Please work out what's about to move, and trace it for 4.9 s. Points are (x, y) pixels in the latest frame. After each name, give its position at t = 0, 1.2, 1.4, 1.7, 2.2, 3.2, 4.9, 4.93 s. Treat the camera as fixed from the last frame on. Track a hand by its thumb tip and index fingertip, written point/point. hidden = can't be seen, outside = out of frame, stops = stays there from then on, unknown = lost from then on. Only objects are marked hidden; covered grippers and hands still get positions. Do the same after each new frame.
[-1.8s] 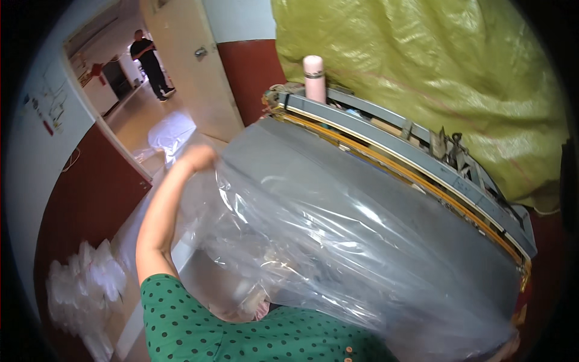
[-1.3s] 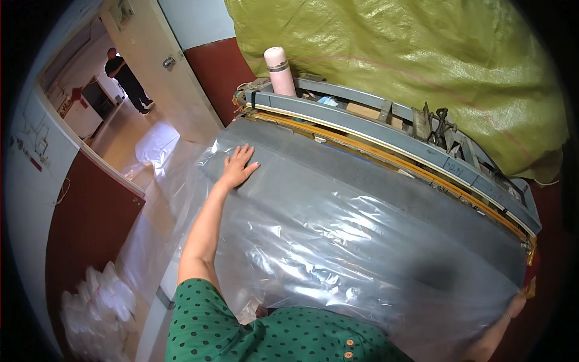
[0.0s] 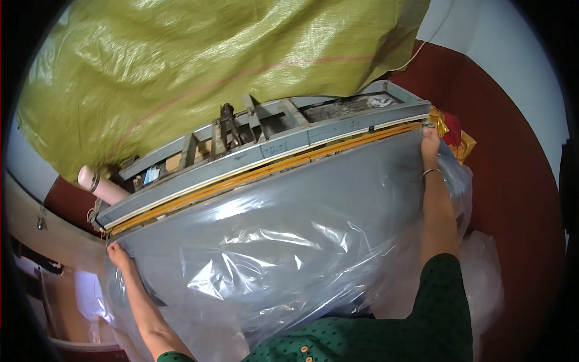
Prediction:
clear plastic sheet: (289, 249) (266, 255) (251, 260) (238, 280) (231, 291) (272, 286) (291, 250) (293, 248)
left hand: (116, 242)/(117, 244) (120, 238)/(120, 241) (108, 249)/(110, 252) (97, 272)/(89, 270) (169, 294)/(155, 280) (176, 276)/(166, 264) (129, 231)/(132, 235) (128, 231)/(131, 235)
right hand: (425, 129)/(426, 132) (416, 111)/(422, 109) (298, 126)/(301, 111) (176, 244)/(178, 230) (394, 170)/(398, 169) (447, 156)/(451, 156) (421, 131)/(422, 134) (419, 130)/(419, 133)

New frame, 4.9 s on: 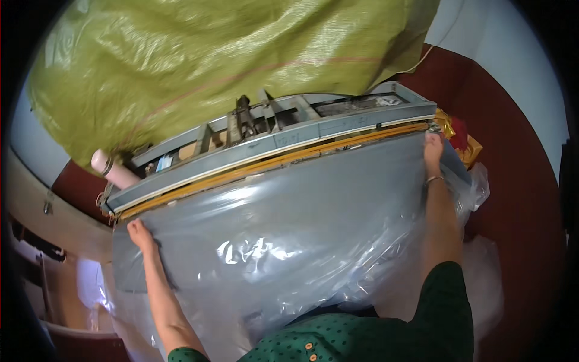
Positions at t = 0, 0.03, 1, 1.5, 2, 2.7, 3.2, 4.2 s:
clear plastic sheet: (299, 240) (300, 237) (285, 235) (239, 257) (268, 281) (263, 308) (266, 290) (316, 268)
left hand: (138, 214)/(141, 218) (138, 215)/(140, 219) (129, 221)/(128, 218) (160, 226)/(159, 224) (232, 218)/(230, 216) (210, 253)/(198, 250) (219, 248)/(203, 232) (177, 214)/(171, 208)
right hand: (429, 133)/(430, 136) (427, 131)/(427, 135) (423, 128)/(423, 127) (446, 148)/(447, 146) (450, 147)/(448, 138) (223, 237)/(223, 236) (263, 204)/(260, 205) (449, 155)/(447, 156)

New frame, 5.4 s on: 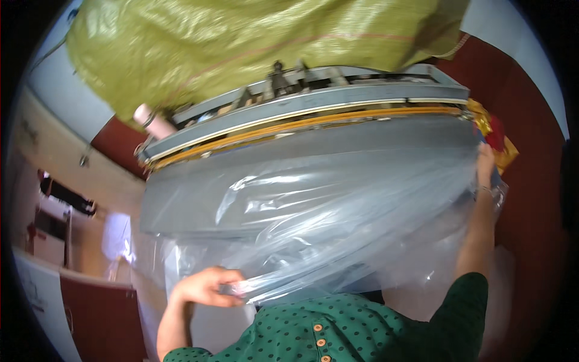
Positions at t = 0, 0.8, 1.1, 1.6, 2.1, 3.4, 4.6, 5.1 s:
clear plastic sheet: (330, 240) (296, 230) (296, 231) (302, 231) (324, 202) (293, 208) (291, 221) (305, 216)
left hand: (238, 306)/(241, 293) (209, 213)/(201, 195) (220, 194)/(217, 183) (220, 175)/(217, 174) (182, 165)/(184, 167) (170, 173)/(167, 172) (175, 218)/(176, 214) (219, 180)/(216, 174)
right hand: (481, 144)/(480, 148) (485, 147)/(488, 147) (488, 149)/(490, 149) (504, 151)/(501, 150) (451, 115)/(450, 120) (381, 93)/(385, 90) (459, 168)/(464, 173) (460, 169)/(465, 174)

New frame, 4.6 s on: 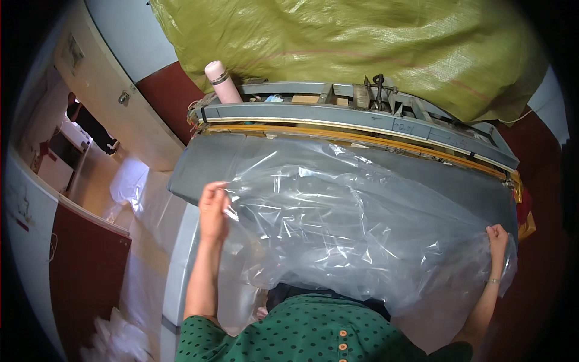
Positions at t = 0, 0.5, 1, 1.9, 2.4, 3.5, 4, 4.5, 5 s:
clear plastic sheet: (344, 231) (355, 230) (369, 264) (384, 240) (365, 217) (352, 224) (353, 245) (333, 252) (318, 238)
left hand: (224, 190)/(226, 186) (280, 166)/(278, 158) (334, 222)/(328, 183) (285, 137)/(286, 140) (243, 127)/(243, 132) (252, 165)/(250, 165) (327, 193)/(326, 191) (292, 214)/(283, 187) (141, 182)/(139, 183)
right hand: (490, 228)/(492, 235) (490, 229)/(492, 236) (481, 302)/(484, 305) (509, 236)/(506, 237) (480, 165)/(480, 170) (488, 223)/(491, 231) (469, 213)/(470, 213) (396, 137)/(390, 141) (494, 184)/(491, 187)

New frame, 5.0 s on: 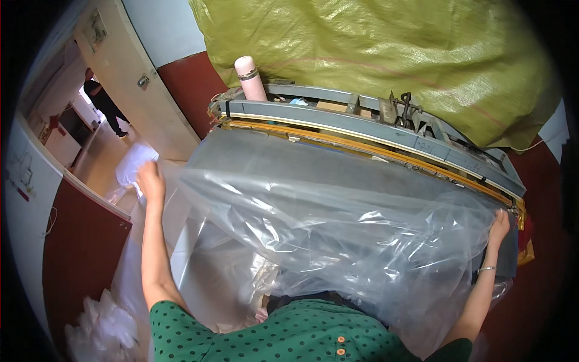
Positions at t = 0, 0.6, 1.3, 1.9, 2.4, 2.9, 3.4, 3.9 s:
clear plastic sheet: (335, 244) (338, 231) (287, 218) stops
clear plastic sheet: (176, 222) (176, 222) (176, 222) (176, 222) (187, 220) (190, 245) (158, 240) (168, 264)
right hand: (501, 210)/(498, 212) (514, 243)/(515, 249) (526, 215)/(527, 216) (513, 177)/(514, 177) (491, 157)/(491, 155) (346, 156)/(346, 148) (218, 262)/(212, 251) (210, 266)/(231, 262)

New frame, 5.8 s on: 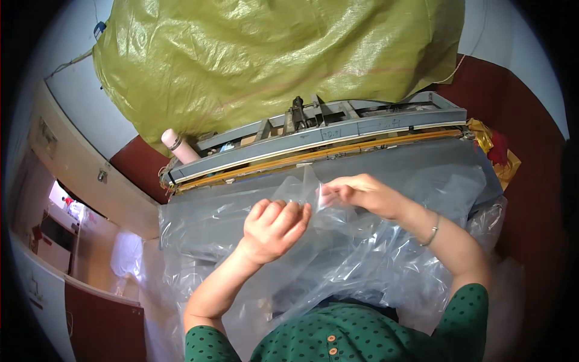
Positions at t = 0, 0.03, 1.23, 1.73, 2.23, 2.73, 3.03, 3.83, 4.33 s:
clear plastic sheet: (262, 281) (263, 280) (365, 249) (376, 238) (373, 259) (261, 252) (286, 251) (296, 251) (324, 225)
left hand: (297, 216)/(307, 208) (301, 217)/(310, 211) (288, 237)/(292, 236) (294, 238)/(290, 236) (253, 294)/(254, 289) (121, 218)/(109, 213) (191, 240)/(181, 230) (233, 199)/(231, 199) (195, 194)/(196, 197)
right hand: (344, 194)/(331, 193) (336, 190)/(327, 194) (462, 177)/(463, 179) (476, 169)/(481, 171) (474, 165)/(478, 167) (478, 160)/(481, 163) (484, 164)/(488, 164) (505, 162)/(503, 164) (448, 137)/(449, 140)

